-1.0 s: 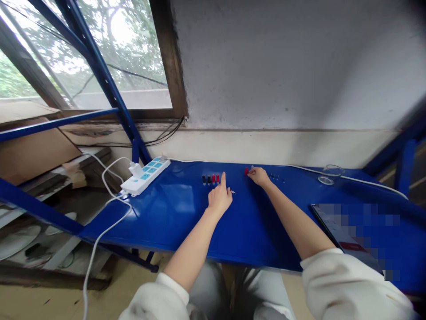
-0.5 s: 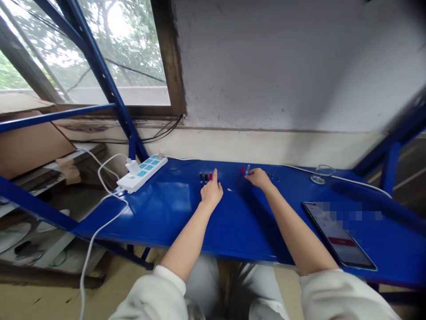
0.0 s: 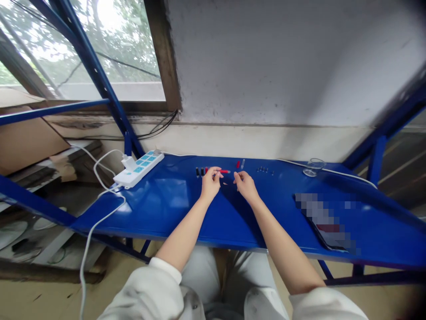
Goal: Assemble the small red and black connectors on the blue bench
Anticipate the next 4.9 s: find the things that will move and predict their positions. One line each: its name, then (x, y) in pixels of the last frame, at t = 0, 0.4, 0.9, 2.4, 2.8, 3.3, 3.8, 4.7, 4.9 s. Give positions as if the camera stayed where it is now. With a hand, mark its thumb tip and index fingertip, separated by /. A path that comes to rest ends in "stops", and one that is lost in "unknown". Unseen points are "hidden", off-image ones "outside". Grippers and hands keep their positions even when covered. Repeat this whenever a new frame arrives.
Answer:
red connector sleeve: (225, 172) (231, 172) (231, 174) (226, 179) (232, 176) (241, 167) (237, 166) stops
left hand: (220, 173)/(221, 170) (230, 175)/(228, 170) (227, 171)/(227, 176) (225, 172)/(227, 175) (224, 176)/(225, 177) (228, 184)/(230, 183) (228, 184)/(231, 183) (217, 178)/(212, 165) (213, 178)/(205, 163)
right hand: (235, 173)/(235, 178) (238, 168)/(238, 180) (238, 169)/(238, 181) (225, 183)/(224, 185) (231, 179)/(233, 181) (241, 170)/(242, 172) (237, 170)/(240, 173) (240, 171)/(243, 172) (242, 173)/(245, 172)

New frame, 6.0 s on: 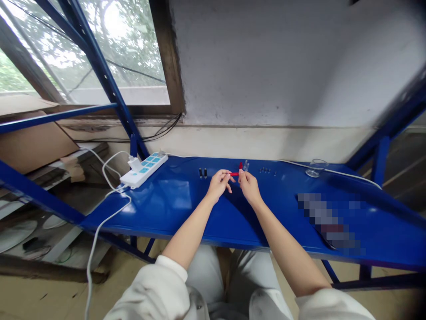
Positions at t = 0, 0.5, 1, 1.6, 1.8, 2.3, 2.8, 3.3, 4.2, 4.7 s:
red connector sleeve: (234, 174) (231, 176) (229, 175) (226, 181) (228, 181) (230, 181) (242, 170) stops
black connector sleeve: (206, 172) (206, 172) (206, 172) (206, 172) (206, 172) (206, 172) (206, 172) (206, 172) (206, 172) (218, 175)
clear plastic tube: hidden hidden (237, 168) (228, 175) (232, 177) hidden hidden hidden (246, 174) (245, 169)
left hand: (230, 174)/(231, 175) (226, 170)/(227, 181) (225, 170)/(226, 177) (225, 172)/(227, 178) (227, 174)/(229, 177) (228, 177)/(230, 177) (229, 184)/(232, 184) (232, 184)/(235, 185) (215, 177)/(207, 164) (216, 175)/(218, 173)
right hand: (242, 171)/(240, 182) (238, 172)/(239, 184) (245, 170)/(241, 177) (229, 183)/(228, 185) (227, 184)/(228, 187) (228, 185)/(230, 188) (242, 175)/(243, 176) (240, 174)/(242, 177) (246, 176)/(248, 177) (242, 175)/(243, 182)

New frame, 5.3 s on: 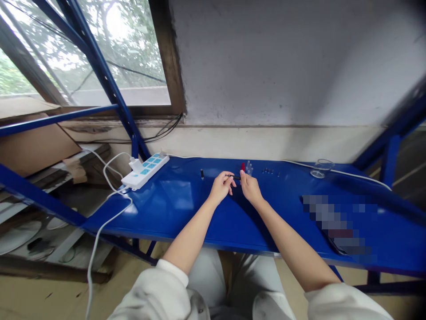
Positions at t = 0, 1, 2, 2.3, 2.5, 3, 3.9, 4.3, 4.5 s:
black connector sleeve: (234, 176) (231, 177) (246, 176) stops
black connector sleeve: (202, 173) (202, 173) (202, 173) (202, 173) (202, 173) (202, 173) (206, 171) (215, 174) (219, 176)
clear plastic tube: (238, 177) (238, 168) hidden hidden hidden hidden (250, 177) (250, 175) hidden
left hand: (233, 177)/(233, 176) (231, 173)/(229, 178) (234, 184)/(235, 187) (235, 184)/(236, 187) (235, 184)/(236, 187) (231, 178)/(230, 170) (212, 172)/(204, 170) (217, 172)/(215, 172) (225, 173)/(223, 174)
right hand: (242, 172)/(241, 184) (245, 170)/(243, 176) (245, 180)/(248, 182) (244, 180)/(245, 182) (244, 179)/(245, 182) (245, 180)/(247, 182) (248, 180)/(251, 182) (249, 181)/(253, 182) (247, 175)/(250, 183)

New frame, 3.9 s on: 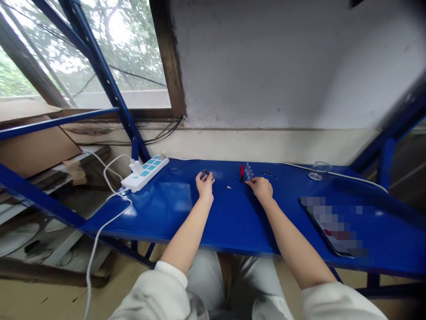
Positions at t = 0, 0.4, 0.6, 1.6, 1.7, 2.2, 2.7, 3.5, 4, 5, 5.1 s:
black connector sleeve: (206, 173) (214, 176) (218, 177) (225, 174) (225, 174) (222, 172) (226, 174) (221, 173) (240, 180) stops
clear plastic tube: hidden hidden hidden hidden hidden (227, 173) (231, 174) (230, 177) (250, 181) hidden hidden
left hand: (212, 173)/(203, 172) (217, 174)/(215, 174) (224, 175)/(222, 176) (228, 175)/(226, 173) (227, 175)/(226, 173) (221, 172)/(220, 172) (228, 175)/(227, 173) (226, 174)/(224, 172) (244, 183)/(241, 184) (240, 185)/(241, 181) (239, 184)/(239, 182)
right hand: (247, 182)/(250, 184) (248, 183)/(252, 184) (246, 177)/(249, 185) (234, 177)/(233, 182) (234, 177)/(233, 181) (235, 178)/(235, 179) (236, 177)/(233, 180) (235, 183)/(233, 181) (251, 186)/(252, 187) stops

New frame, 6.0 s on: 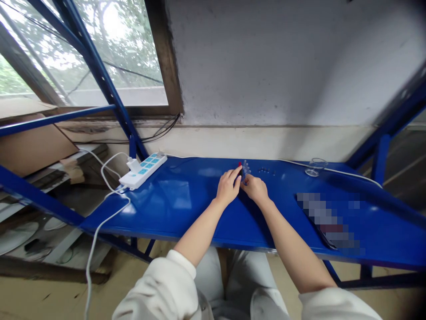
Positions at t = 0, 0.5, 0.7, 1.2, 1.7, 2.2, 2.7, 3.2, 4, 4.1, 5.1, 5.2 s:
black connector sleeve: (236, 179) (236, 178) (236, 179) (234, 176) (233, 172) (192, 170) (195, 173) stops
left hand: (240, 177)/(243, 167) (240, 177)/(243, 172) (241, 176)/(243, 174) (239, 175)/(239, 173) (235, 175)/(234, 176) (194, 173)/(193, 175) (197, 177)/(194, 179) (204, 173)/(197, 166) (235, 178)/(235, 177) (234, 177)/(234, 176) (235, 174)/(236, 169) (240, 178)/(241, 169)
right hand: (241, 183)/(244, 183) (240, 180)/(243, 182) (240, 180)/(242, 182) (240, 177)/(241, 179) (239, 179)/(238, 178) (240, 179)/(237, 176) (255, 174)/(256, 171) (250, 182)/(253, 180) (247, 180)/(250, 180) (248, 180)/(249, 180) (244, 182)/(245, 184) (243, 181)/(245, 183)

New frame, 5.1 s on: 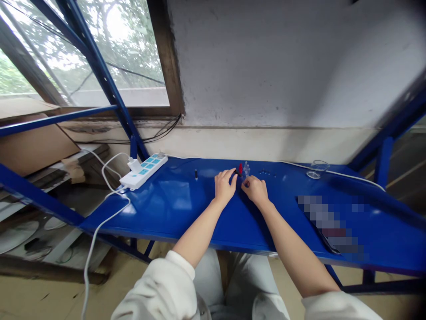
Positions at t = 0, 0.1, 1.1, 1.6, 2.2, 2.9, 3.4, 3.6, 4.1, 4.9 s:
red connector sleeve: (240, 172) (240, 172) (240, 172) (240, 172) (240, 172) (240, 172) (240, 172) (240, 172) (236, 173) (230, 176)
black connector sleeve: (235, 172) (235, 173) (235, 181) (219, 162) (201, 173) stops
clear plastic tube: hidden hidden hidden (216, 158) hidden hidden hidden hidden (200, 171) (200, 171)
left hand: (236, 176)/(237, 170) (241, 179)/(242, 171) (238, 180)/(238, 180) (217, 159)/(217, 158) (200, 171)/(200, 171) (200, 172)/(200, 171) (201, 172)/(201, 170) (214, 171)/(215, 167) (239, 178)/(243, 168) (227, 178)/(226, 178)
right hand: (245, 184)/(245, 186) (244, 183)/(246, 185) (244, 185)/(244, 186) (238, 181)/(236, 177) (240, 182)/(237, 179) (240, 181)/(237, 179) (242, 183)/(239, 181) (246, 183)/(245, 182) (243, 184)/(244, 178) (240, 183)/(244, 177)

